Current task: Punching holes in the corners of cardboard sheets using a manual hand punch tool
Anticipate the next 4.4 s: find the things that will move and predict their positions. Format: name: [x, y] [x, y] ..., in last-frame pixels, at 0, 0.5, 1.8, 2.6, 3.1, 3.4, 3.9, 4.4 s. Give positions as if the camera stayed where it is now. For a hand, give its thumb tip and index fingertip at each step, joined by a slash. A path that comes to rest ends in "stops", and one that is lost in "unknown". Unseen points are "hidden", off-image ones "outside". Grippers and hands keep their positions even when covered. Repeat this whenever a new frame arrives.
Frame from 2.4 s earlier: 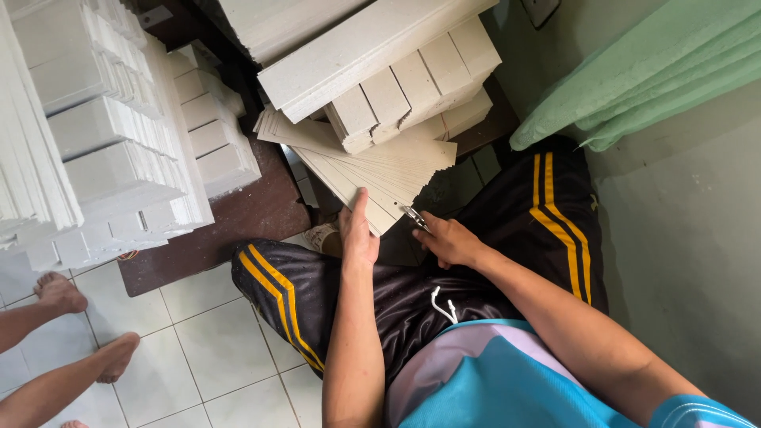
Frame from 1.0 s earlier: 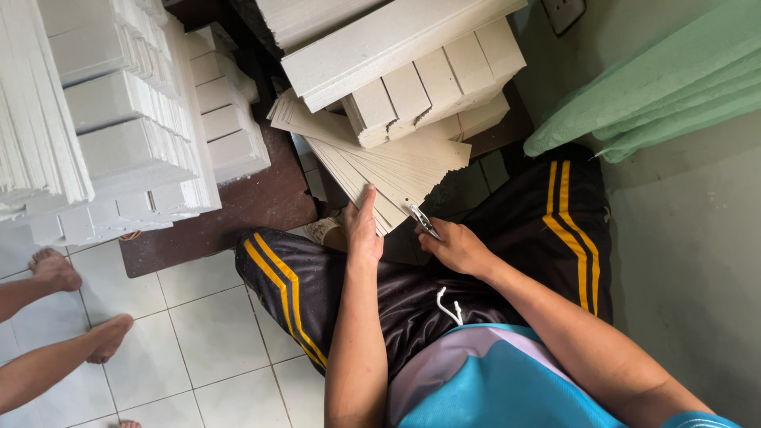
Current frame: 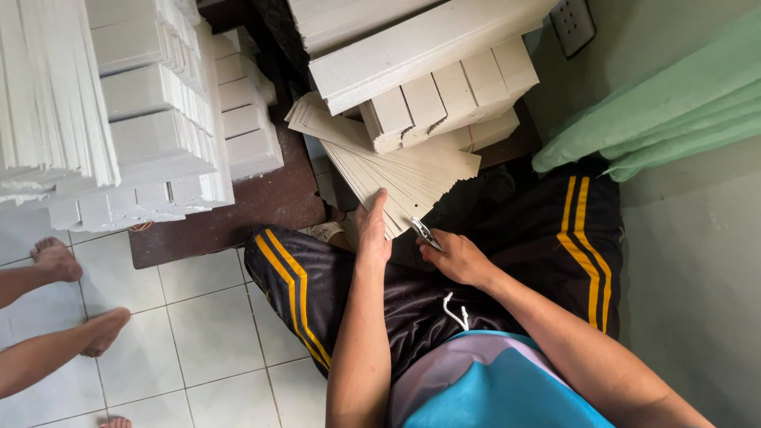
left hand: [388, 191]/[382, 189] [387, 190]/[379, 188] [394, 187]/[381, 190] [392, 191]/[380, 191] [389, 187]/[383, 185] [391, 192]/[380, 192] [372, 181]/[376, 178] [380, 189]/[380, 186]
right hand: [420, 248]/[424, 253] [416, 238]/[423, 244] [426, 237]/[434, 242] [410, 242]/[415, 249] [414, 244]/[413, 241] [426, 236]/[437, 232] [432, 240]/[443, 245] [432, 238]/[441, 247]

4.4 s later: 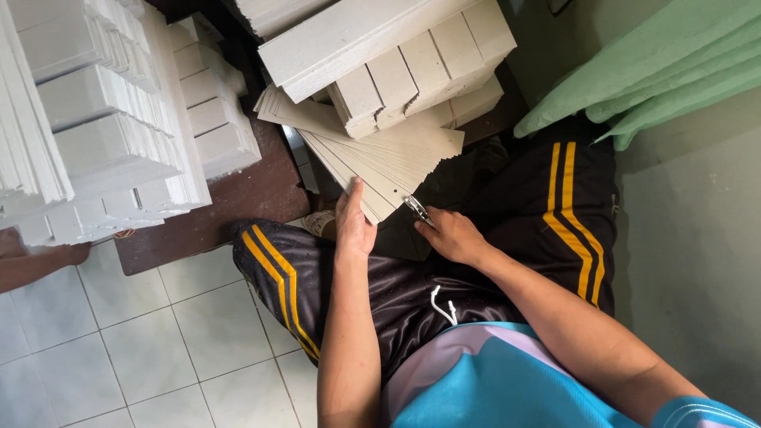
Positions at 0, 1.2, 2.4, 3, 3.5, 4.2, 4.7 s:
metal hand hole punch: [420, 212] [401, 213] [408, 216] [396, 216] [400, 215] [406, 214] [419, 216]
left hand: [359, 178]/[360, 174] [363, 179]/[357, 178] [374, 179]/[361, 178] [374, 180]/[361, 179] [377, 175]/[361, 176] [375, 178]/[360, 176] [348, 170]/[355, 164]
right hand: [418, 224]/[429, 232] [397, 230]/[404, 231] [402, 229]/[411, 232] [392, 230]/[398, 233] [395, 232]/[395, 229] [412, 230]/[416, 228] [426, 230]/[431, 227]

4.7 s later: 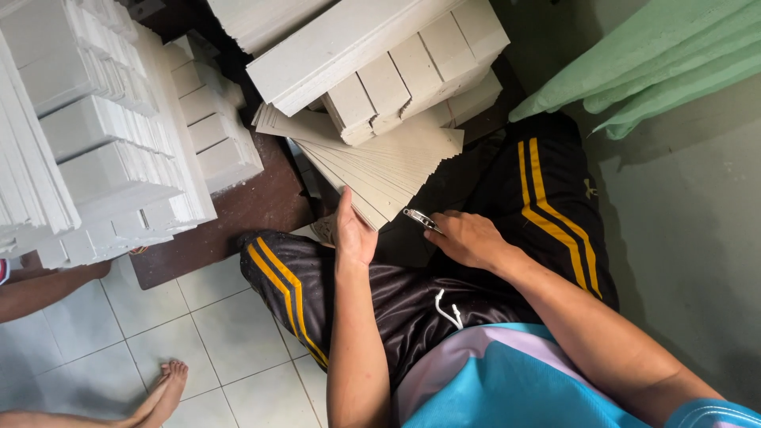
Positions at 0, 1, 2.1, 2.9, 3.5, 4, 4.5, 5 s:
metal hand hole punch: [422, 220] [411, 222] [403, 217] [413, 210] [411, 216] [401, 221] [403, 215] [410, 209]
left hand: [346, 179]/[354, 171] [363, 185]/[350, 192] [360, 180]/[362, 177] [348, 180]/[356, 175] [357, 186]/[353, 186] [358, 194]/[354, 194] [362, 188]/[357, 189] [370, 182]/[361, 183]
right hand: [429, 234]/[435, 230] [413, 236]/[425, 242] [401, 235]/[401, 232] [415, 226]/[428, 229] [411, 229]/[424, 237] [401, 232]/[411, 240] [402, 235]/[401, 233] [413, 223]/[420, 214]

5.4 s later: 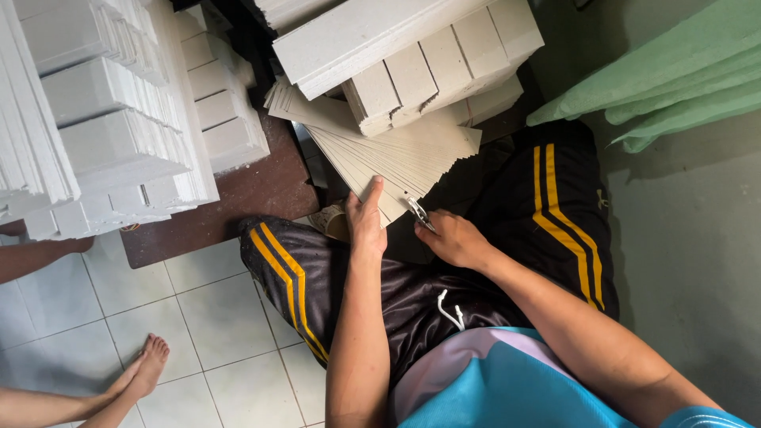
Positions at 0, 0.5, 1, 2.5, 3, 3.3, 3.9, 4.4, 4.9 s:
right hand: [415, 230]/[427, 236] [404, 232]/[411, 235] [414, 224]/[420, 220] [404, 233]/[410, 234] [413, 228]/[415, 223] [418, 227]/[427, 232] [420, 228]/[431, 235] [409, 231]/[416, 239] [408, 232]/[409, 229]

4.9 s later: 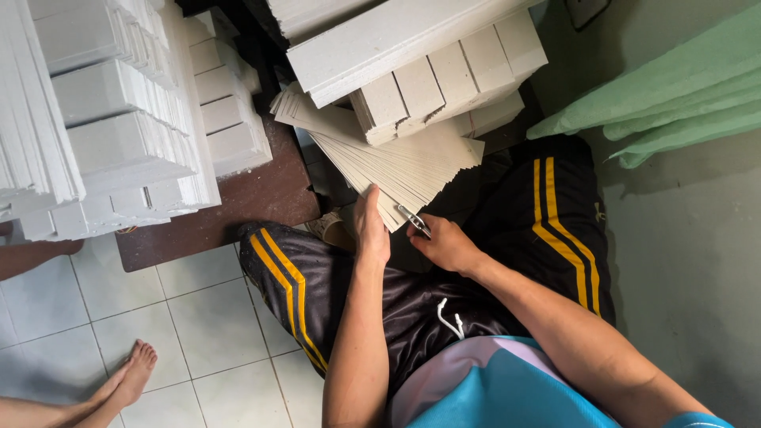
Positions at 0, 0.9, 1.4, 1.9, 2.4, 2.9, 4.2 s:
left hand: [377, 184]/[373, 181] [381, 188]/[374, 189] [385, 184]/[377, 188] [377, 180]/[375, 178] [378, 192]/[370, 194] [363, 181]/[370, 178] [359, 184]/[368, 179]
right hand: [410, 240]/[411, 236] [419, 239]/[429, 236] [408, 241]/[416, 250] [408, 243]/[407, 240] [423, 235]/[427, 237] [426, 236]/[437, 240] [426, 237]/[437, 242]

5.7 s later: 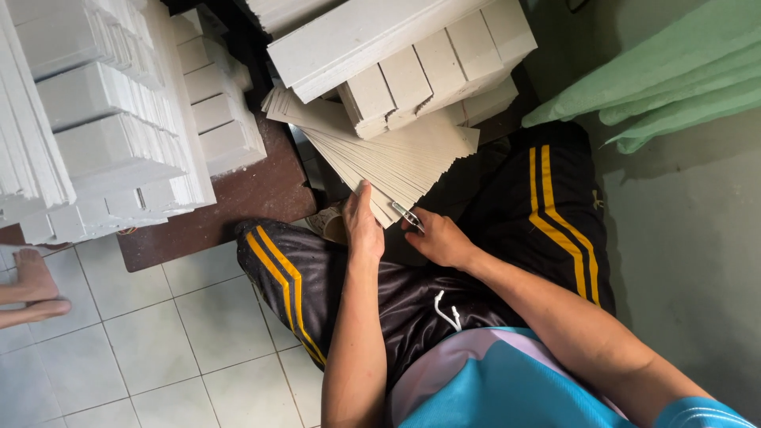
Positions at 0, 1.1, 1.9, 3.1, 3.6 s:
right hand: [405, 237]/[408, 229] [423, 234]/[433, 236] [406, 233]/[415, 239] [409, 243]/[422, 247] [400, 243]/[411, 245]

